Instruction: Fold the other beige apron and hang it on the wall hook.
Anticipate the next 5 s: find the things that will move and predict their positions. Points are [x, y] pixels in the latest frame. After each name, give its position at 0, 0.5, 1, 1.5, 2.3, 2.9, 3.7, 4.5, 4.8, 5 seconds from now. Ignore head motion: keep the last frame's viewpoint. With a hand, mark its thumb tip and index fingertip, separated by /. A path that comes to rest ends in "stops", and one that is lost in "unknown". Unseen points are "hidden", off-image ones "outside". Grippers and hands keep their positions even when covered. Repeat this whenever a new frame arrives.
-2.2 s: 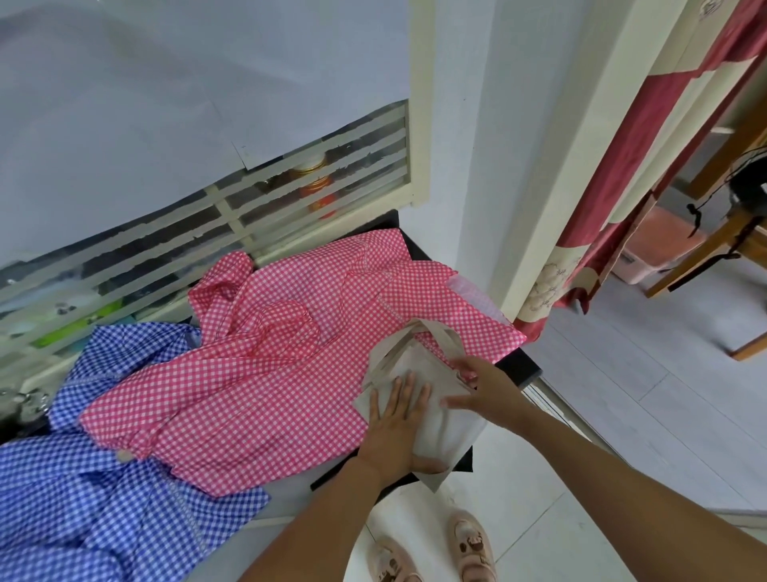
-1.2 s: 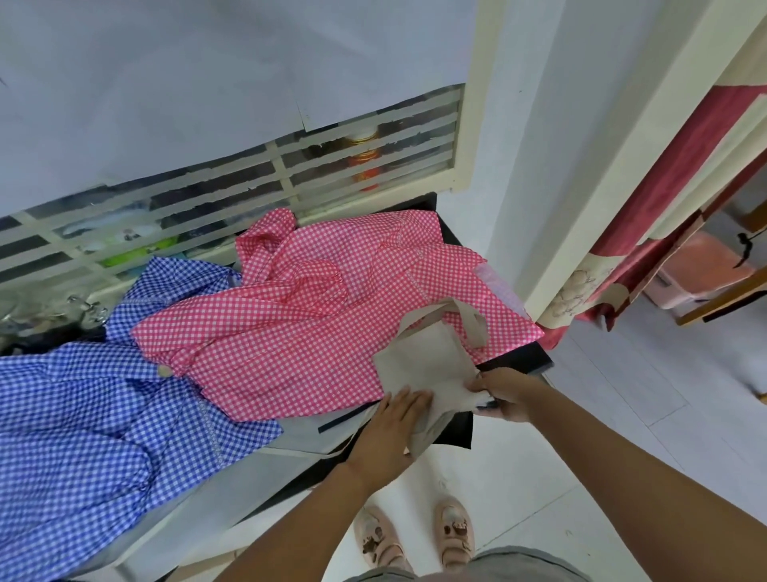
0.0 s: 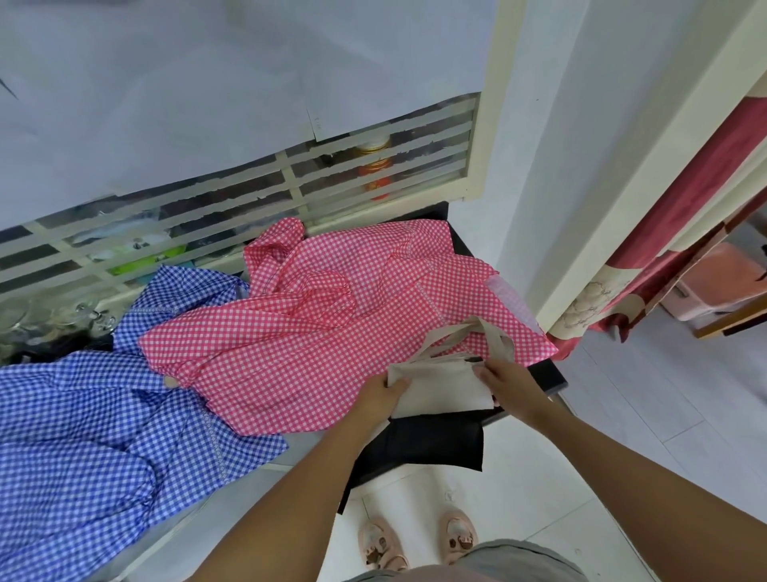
beige apron: [441, 384] [444, 382] [430, 401] [414, 370] [380, 309] [381, 303] [385, 314] [394, 302] [380, 331] [374, 321]
left hand: [408, 375]/[403, 377] [419, 372]/[374, 369] [427, 377]/[414, 361] [418, 291]/[408, 279] [384, 267]/[391, 256] [367, 260]/[386, 266] [374, 271]/[395, 270] [378, 282]/[406, 310] [364, 279]/[428, 320] [392, 326]/[425, 322]
right hand: [476, 369]/[483, 388] [474, 360]/[483, 369] [433, 377]/[431, 305] [398, 343]/[390, 334] [394, 285]/[382, 264] [393, 259]/[360, 234] [410, 294]/[361, 291] [397, 291]/[411, 288] [407, 330]/[389, 306] [406, 324]/[377, 303]

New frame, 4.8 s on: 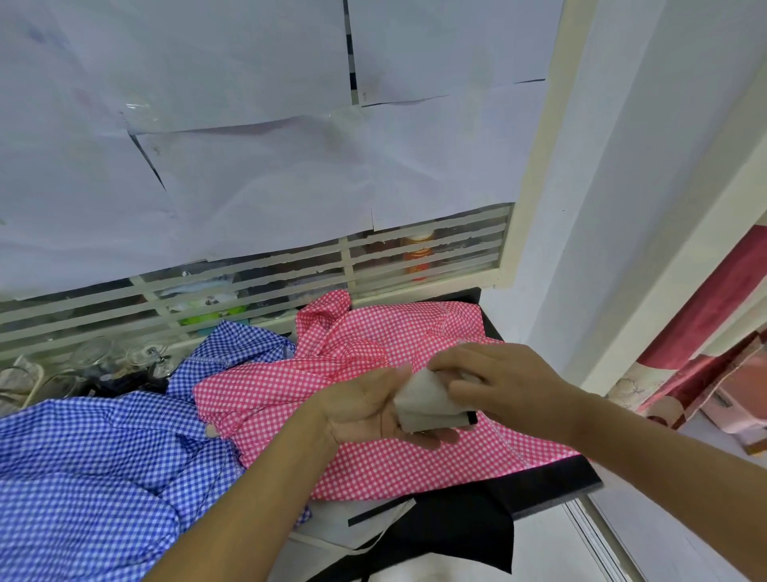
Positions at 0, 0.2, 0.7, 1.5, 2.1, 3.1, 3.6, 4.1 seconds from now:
beige apron: [429, 401] [426, 391] [439, 386] [427, 352] [407, 326] [382, 286] [379, 286] [427, 317]
left hand: [425, 354]/[472, 396] [446, 396]/[471, 397] [439, 415]/[442, 390] [426, 338]/[423, 335] [426, 319]/[427, 314] [367, 274]/[391, 277] [395, 290]/[354, 253] [449, 306]/[440, 289]
right hand: [451, 403]/[438, 379] [450, 397]/[428, 376] [450, 393]/[452, 375] [431, 366]/[439, 348] [414, 347]/[401, 345] [418, 358]/[420, 352] [426, 344]/[447, 355] [406, 288]/[440, 295]

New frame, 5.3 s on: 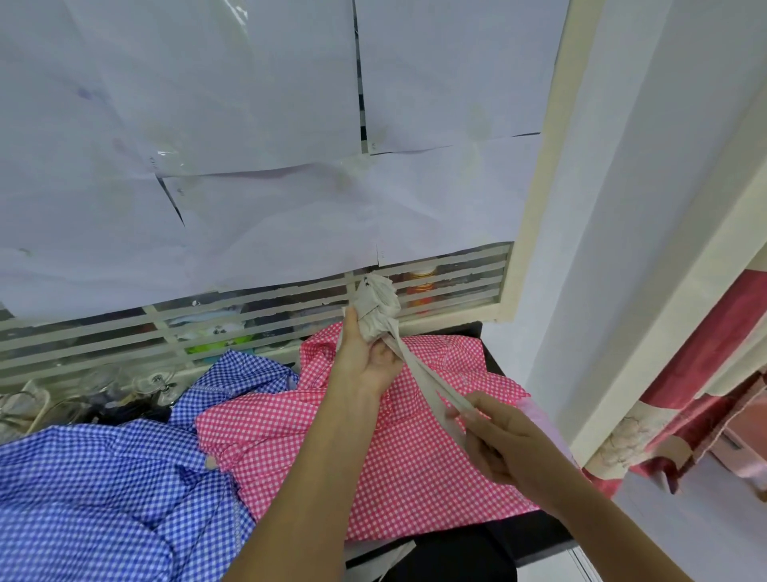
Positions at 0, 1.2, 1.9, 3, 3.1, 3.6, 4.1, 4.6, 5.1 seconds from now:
beige apron: [376, 307] [438, 343] [428, 318] [451, 354] [460, 358] [444, 357] [80, 431] hidden hidden
left hand: [359, 302]/[383, 311] [447, 363]/[438, 314] [416, 312]/[429, 313] [458, 366]/[437, 333] [468, 369]/[445, 334] [470, 386]/[441, 337] [130, 438]/[102, 371] unknown
right hand: [461, 409]/[449, 427] [462, 346]/[419, 321] [443, 373]/[433, 387] [467, 262]/[444, 277] [456, 279]/[421, 292] [430, 251]/[400, 227] outside unknown

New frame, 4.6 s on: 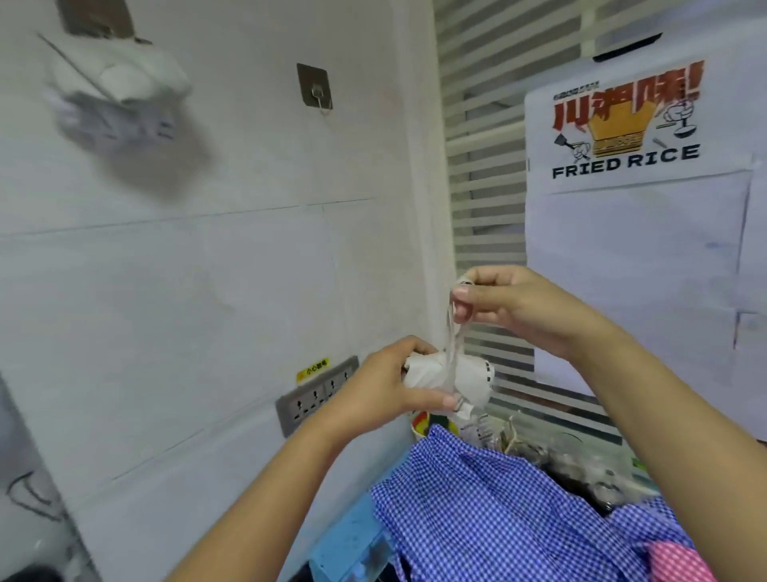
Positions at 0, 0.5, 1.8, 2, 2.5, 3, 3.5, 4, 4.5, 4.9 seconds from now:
beige apron: [451, 379] [358, 332] [364, 311] [379, 319] [398, 354] [397, 352] [392, 348] [402, 344] [410, 343] [401, 338]
left hand: [460, 403]/[443, 364] [361, 340]/[348, 322] [377, 301]/[364, 303] [381, 299]/[383, 302] [402, 354]/[400, 360] [392, 338]/[390, 362] [388, 331]/[394, 342] [399, 330]/[404, 325] [420, 328]/[423, 327] [402, 332]/[405, 318]
right hand: [454, 295]/[449, 302] [362, 258]/[364, 271] [377, 269]/[359, 267] [383, 273]/[370, 277] [396, 331]/[397, 338] [420, 372]/[423, 370] [410, 337]/[403, 321] [414, 337]/[419, 326] [420, 325]/[415, 325] [420, 346]/[418, 336]

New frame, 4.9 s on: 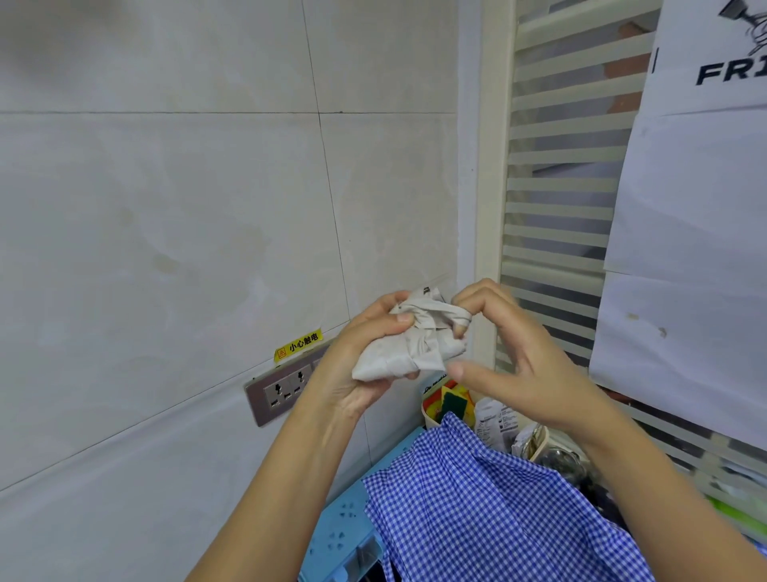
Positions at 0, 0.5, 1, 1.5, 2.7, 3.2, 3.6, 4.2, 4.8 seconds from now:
beige apron: [415, 338] [432, 320] [435, 316] [435, 308] [332, 101] [331, 92] [356, 34] outside outside
left hand: [417, 328]/[424, 304] [425, 303]/[433, 281] [437, 299]/[430, 278] [430, 292]/[444, 292] [334, 137]/[369, 120] [368, 109]/[362, 62] outside/[353, 13] outside outside
right hand: [444, 358]/[443, 337] [472, 339]/[467, 318] [456, 324]/[464, 331] [448, 332]/[447, 324] [353, 134]/[380, 145] [351, 102]/[360, 96] outside/[350, 9] outside outside

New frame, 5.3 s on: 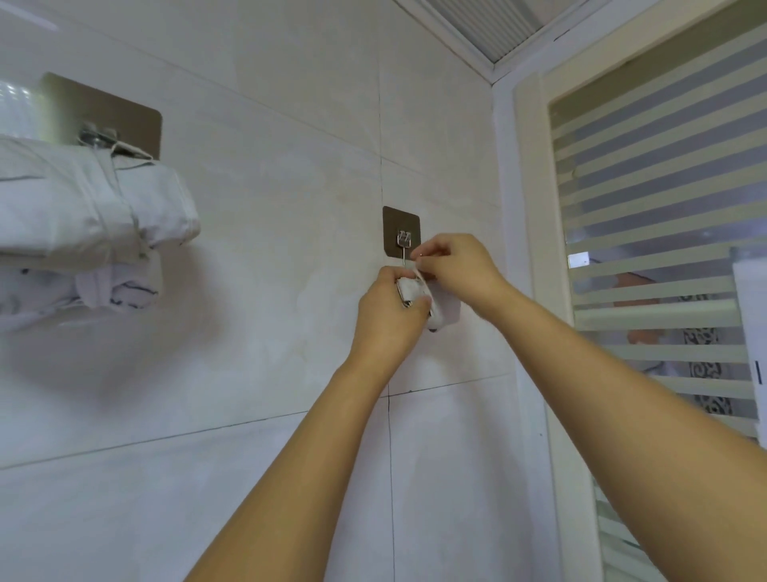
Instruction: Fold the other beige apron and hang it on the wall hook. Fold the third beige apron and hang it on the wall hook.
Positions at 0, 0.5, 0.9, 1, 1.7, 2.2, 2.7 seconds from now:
beige apron: [428, 300] [421, 300] [413, 304] [416, 299] [420, 302] [434, 324] hidden
left hand: [420, 294]/[413, 271] [411, 292]/[403, 258] [407, 309]/[401, 275] [404, 309]/[401, 274] [408, 318]/[398, 276] outside unknown
right hand: [420, 264]/[409, 261] [436, 281]/[425, 286] [423, 286]/[415, 301] [427, 268]/[417, 289] [456, 294]/[453, 301] outside/[603, 574] unknown

